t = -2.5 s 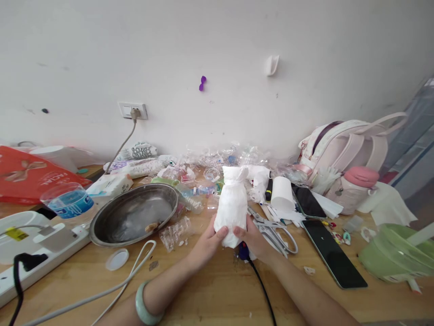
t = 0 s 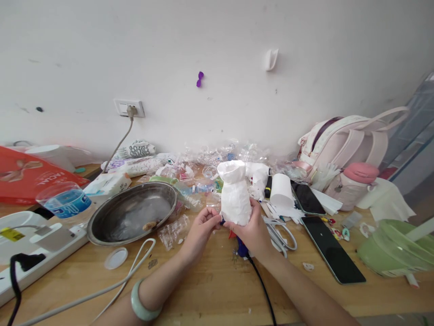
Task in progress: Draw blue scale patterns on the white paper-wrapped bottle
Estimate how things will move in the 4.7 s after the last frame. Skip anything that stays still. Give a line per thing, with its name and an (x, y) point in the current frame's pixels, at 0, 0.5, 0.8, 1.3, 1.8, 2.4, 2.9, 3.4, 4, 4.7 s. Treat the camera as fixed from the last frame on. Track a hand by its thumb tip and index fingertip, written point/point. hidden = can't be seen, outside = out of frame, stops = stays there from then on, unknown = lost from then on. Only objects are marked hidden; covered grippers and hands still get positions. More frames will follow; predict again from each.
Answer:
white paper-wrapped bottle: (235, 194) (235, 194) (236, 193) (239, 192) (243, 194) (236, 200) (227, 209) (221, 208) (210, 210) (209, 214)
small torn white paper scrap: hidden hidden (224, 216) (236, 222) (221, 307) (213, 252) stops
left hand: (223, 214)/(217, 218) (225, 217)/(220, 220) (224, 220)/(226, 214) (224, 244)/(236, 219) (235, 301)/(237, 313) (218, 213)/(215, 215) (223, 222)/(225, 206) (230, 222)/(222, 207) (211, 208)/(209, 199) (202, 200)/(208, 198)
right hand: (226, 221)/(245, 199) (226, 222)/(246, 199) (226, 222)/(245, 200) (233, 214)/(240, 201) (247, 202)/(234, 199) (232, 219)/(236, 202) (233, 232)/(224, 210) (219, 238)/(222, 209) (221, 234)/(227, 206) (220, 237)/(229, 201)

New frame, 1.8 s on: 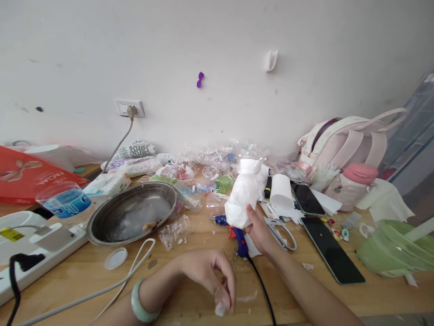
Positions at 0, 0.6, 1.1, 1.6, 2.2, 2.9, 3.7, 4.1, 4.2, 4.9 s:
white paper-wrapped bottle: (243, 195) (236, 200) (227, 209) (221, 208) (210, 210) (210, 214) (210, 232) (219, 224) (218, 236) (221, 266)
small torn white paper scrap: (221, 307) (214, 252) (214, 252) (214, 252) (214, 252) (214, 252) (214, 252) (214, 252) hidden hidden
left hand: (235, 301)/(237, 312) (219, 214)/(215, 216) (224, 222)/(226, 206) (230, 223)/(222, 208) (211, 208)/(210, 199) (203, 201)/(208, 198) (205, 234)/(212, 214) (217, 242)/(221, 205) unknown
right hand: (248, 203)/(235, 200) (232, 219)/(236, 203) (233, 232)/(224, 210) (219, 238)/(223, 209) (221, 234)/(228, 206) (220, 237)/(229, 201) (225, 252)/(217, 230) (230, 239)/(235, 204) (233, 239)/(238, 210) (236, 223)/(231, 213)

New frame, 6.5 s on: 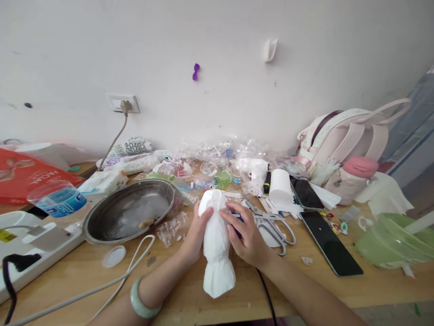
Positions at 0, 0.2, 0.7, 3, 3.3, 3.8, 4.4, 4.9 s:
white paper-wrapped bottle: (216, 241) (217, 241) (217, 242) hidden (240, 234) (238, 254) (227, 263) (225, 297)
white marker with blue tip: hidden hidden hidden hidden hidden (271, 189) (275, 172) (243, 195)
curled white paper sheet: (281, 187) (281, 187) (281, 187) (284, 147) (284, 152) stops
left hand: (213, 207)/(211, 200) (209, 205)/(208, 200) (207, 202)/(220, 203) unknown
right hand: (232, 227)/(220, 212) (232, 227)/(220, 210) (239, 213)/(229, 206) (272, 150)/(267, 143) (269, 157)/(268, 159) (261, 176)/(257, 177) (254, 184)/(254, 181) (241, 198)/(235, 199)

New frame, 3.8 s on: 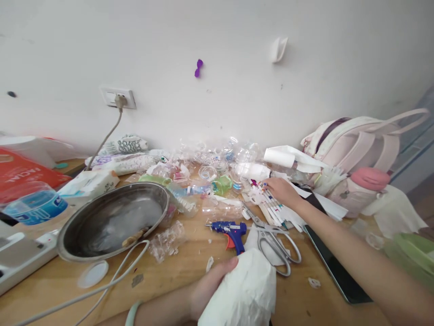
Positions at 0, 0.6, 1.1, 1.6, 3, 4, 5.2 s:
white paper-wrapped bottle: (243, 292) (229, 309) outside outside outside outside outside
white marker with blue tip: (277, 201) (289, 188) (249, 213) (239, 214) (267, 279) outside (272, 323)
left hand: (234, 261)/(256, 288) (228, 275)/(233, 242) (241, 316)/(230, 317) (232, 325)/outside (228, 315)/outside (225, 325)/outside outside
right hand: (266, 186)/(261, 187) (264, 201)/(262, 197) (246, 217)/(239, 216) (238, 226)/(238, 231) (240, 294)/(241, 300) (224, 318)/outside (233, 308)/outside

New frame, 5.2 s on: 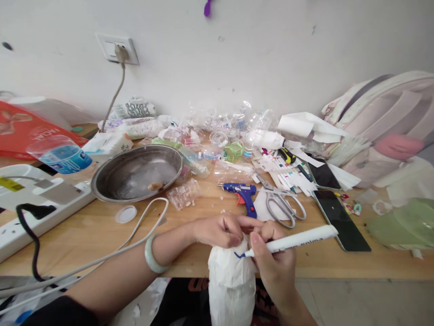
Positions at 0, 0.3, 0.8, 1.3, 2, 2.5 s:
white paper-wrapped bottle: (232, 284) (232, 284) (232, 284) (237, 278) (239, 271) (238, 276)
white marker with blue tip: (290, 242) (290, 240) (295, 239) (301, 241) (293, 192) (290, 204)
left hand: (237, 249)/(224, 249) (237, 250)/(223, 247) (241, 247)/(224, 248) (248, 230)/(244, 250) (250, 228)/(255, 251) (252, 233)/(238, 250)
right hand: (254, 231)/(265, 253) (255, 229)/(264, 254) (258, 226)/(266, 249) (267, 223)/(272, 246) (262, 184)/(263, 198) (277, 190)/(271, 207)

